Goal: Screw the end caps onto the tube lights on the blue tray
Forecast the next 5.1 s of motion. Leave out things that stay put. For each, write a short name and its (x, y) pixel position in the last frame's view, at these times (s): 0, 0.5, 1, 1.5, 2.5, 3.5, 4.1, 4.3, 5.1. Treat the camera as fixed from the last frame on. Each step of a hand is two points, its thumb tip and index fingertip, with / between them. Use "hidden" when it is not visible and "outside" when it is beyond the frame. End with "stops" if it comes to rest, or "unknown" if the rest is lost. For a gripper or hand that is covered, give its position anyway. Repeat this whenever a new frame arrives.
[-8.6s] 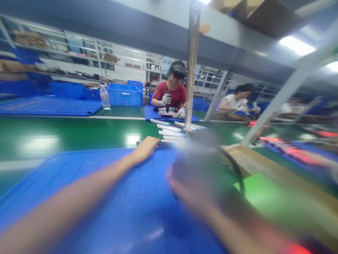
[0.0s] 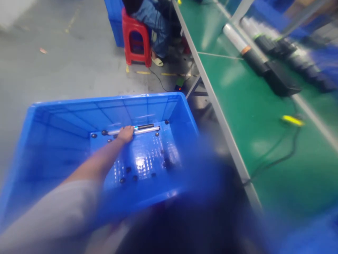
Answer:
tube light with blue ring: (138, 131) (133, 127) outside outside outside outside outside outside outside
left hand: (136, 135)/(134, 130) (137, 133)/(133, 133) outside outside unknown

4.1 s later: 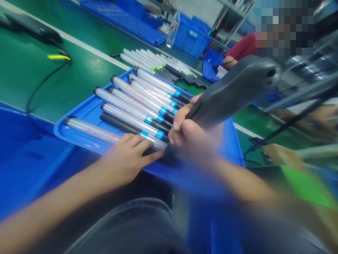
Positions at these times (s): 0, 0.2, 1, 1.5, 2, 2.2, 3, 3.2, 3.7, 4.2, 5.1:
dark grey electric screwdriver: (222, 100) (223, 100) (228, 98) (231, 95) (218, 82) (216, 75) (189, 88) (188, 86) (197, 80) (189, 83) (213, 73)
tube light with blue ring: (120, 142) (120, 142) (124, 144) (122, 144) (125, 145) (131, 147) (141, 151) stops
tube light with blue ring: (146, 136) (146, 136) (146, 136) (146, 140) (146, 144) (150, 146) (155, 146) (155, 146) (156, 146) (158, 149) (168, 150)
left hand: (142, 156)/(163, 151) (142, 157)/(164, 152) (163, 155)/(158, 153) (142, 148)/(145, 135) (135, 153)/(131, 130) (142, 156)/(141, 135) (149, 157)/(150, 137) (150, 157)/(150, 137) (149, 156)/(149, 137) (147, 157)/(147, 137) (150, 137)/(148, 141)
right hand: (180, 121)/(183, 117) (179, 121)/(180, 118) (192, 114)/(182, 122) (195, 104)/(203, 97) (178, 93)/(193, 91) (172, 87)/(180, 93) (154, 98)/(162, 96) (150, 96)/(161, 93) (161, 89)/(171, 88) (154, 93)/(160, 97) (177, 82)/(187, 78)

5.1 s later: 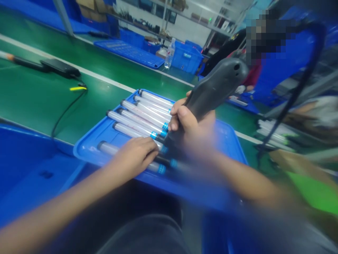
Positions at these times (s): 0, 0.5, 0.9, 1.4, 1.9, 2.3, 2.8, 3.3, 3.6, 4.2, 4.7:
dark grey electric screwdriver: (206, 97) (231, 115) (231, 116) (226, 115) (239, 106) (258, 100) (224, 99) (207, 100) (208, 101) (214, 95) (234, 102)
left hand: (157, 150)/(155, 154) (163, 159)/(165, 147) (162, 158)/(166, 148) (161, 158)/(165, 147) (171, 159)/(171, 149) (167, 141)/(165, 141) (155, 142)/(156, 143) (154, 146)/(160, 144) (155, 146)/(160, 143) (161, 145)/(162, 140) (168, 142)/(167, 145)
right hand: (178, 107)/(186, 102) (201, 125)/(204, 122) (199, 126)/(209, 119) (200, 120)/(207, 118) (210, 111)/(214, 109) (232, 106)/(223, 108) (194, 109)/(198, 107) (182, 109)/(189, 104) (183, 110)/(189, 107) (188, 101)/(190, 101) (208, 107)/(211, 104)

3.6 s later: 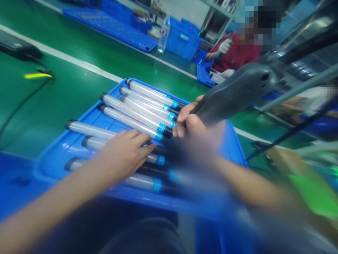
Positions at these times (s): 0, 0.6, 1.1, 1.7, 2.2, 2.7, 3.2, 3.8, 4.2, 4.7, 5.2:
dark grey electric screwdriver: (222, 103) (234, 95) (257, 105) (251, 104) (229, 105) (230, 101) (241, 99) (254, 100) (257, 99) (245, 100) (237, 104)
left hand: (148, 151)/(154, 147) (155, 151)/(156, 143) (163, 145)/(162, 147) (166, 145)/(165, 140) (168, 148)/(169, 138) (168, 150)/(169, 138) (168, 146)/(163, 145) (165, 147)/(162, 141) (160, 137)/(161, 134) (164, 142)/(162, 133) (164, 143)/(164, 135)
right hand: (185, 115)/(193, 108) (195, 104)/(196, 101) (221, 111)/(221, 105) (212, 111)/(210, 117) (199, 108)/(203, 110) (198, 105)/(202, 109) (205, 106)/(201, 112) (222, 103)/(216, 109) (222, 104)/(227, 102) (212, 107)/(214, 106) (203, 112)/(207, 108)

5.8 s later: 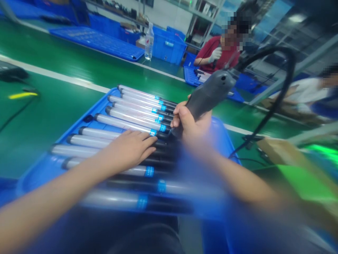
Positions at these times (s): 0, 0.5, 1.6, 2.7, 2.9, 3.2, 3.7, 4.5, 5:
dark grey electric screwdriver: (203, 100) (198, 96) (237, 118) (240, 120) (227, 92) (207, 95) (208, 95) (225, 86) (256, 90)
left hand: (154, 148)/(155, 140) (152, 147)/(154, 139) (175, 139)/(171, 140) (150, 143)/(155, 139) (150, 143)/(157, 139) (150, 143)/(155, 141) (151, 142)/(156, 140) (157, 139)/(161, 136) (178, 138)/(174, 141)
right hand: (179, 107)/(187, 106) (179, 99)/(187, 97) (218, 115)/(225, 114) (212, 121)/(216, 123) (195, 102)/(203, 102) (180, 100)/(192, 96) (181, 102)/(190, 99) (199, 91)/(207, 88) (219, 96)/(216, 103)

